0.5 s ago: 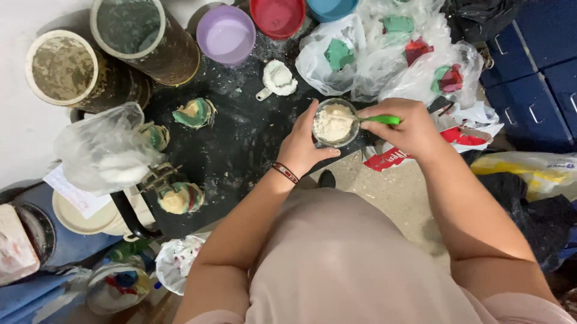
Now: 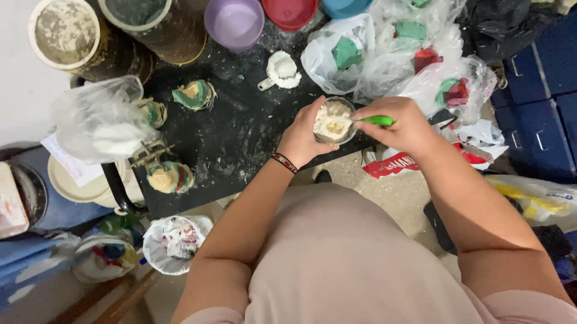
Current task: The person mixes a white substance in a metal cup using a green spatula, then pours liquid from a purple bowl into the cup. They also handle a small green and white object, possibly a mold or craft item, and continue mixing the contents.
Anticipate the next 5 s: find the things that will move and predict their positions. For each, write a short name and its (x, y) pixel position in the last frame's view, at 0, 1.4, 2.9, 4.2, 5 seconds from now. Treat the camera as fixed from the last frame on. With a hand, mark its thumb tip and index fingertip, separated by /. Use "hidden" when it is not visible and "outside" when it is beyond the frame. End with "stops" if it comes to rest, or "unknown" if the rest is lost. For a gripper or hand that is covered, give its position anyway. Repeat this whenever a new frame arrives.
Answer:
metal mixing cup: (334, 121) (318, 129) stops
green spatula: (372, 120) (346, 142) stops
purple bowl: (234, 22) (234, 22) (226, 31) (358, 105) (348, 116)
left hand: (337, 143)/(322, 96) (319, 155)/(309, 100) (276, 190)/(267, 159) (298, 135)/(293, 111) (298, 147)/(290, 120)
right hand: (355, 125)/(353, 118) (342, 154)/(342, 123) (256, 56)/(252, 30) (375, 130)/(384, 119) (372, 132)/(377, 128)

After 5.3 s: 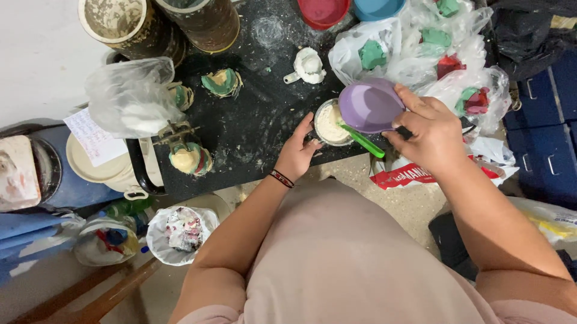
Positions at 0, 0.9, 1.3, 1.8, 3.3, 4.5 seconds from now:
green spatula: (362, 140) (362, 140) (362, 140) (362, 140) (354, 122) (366, 129)
purple bowl: (371, 106) (319, 37) (263, 16) stops
left hand: (314, 141)/(310, 114) (302, 133)/(302, 123) (293, 117)/(278, 118) (313, 143)/(311, 96) (337, 143)/(327, 100) (336, 142)/(327, 98)
right hand: (390, 128)/(396, 124) (337, 71)/(347, 61) (274, 39)/(282, 39) (381, 131)/(373, 93) (338, 126)/(332, 122) (349, 133)/(345, 125)

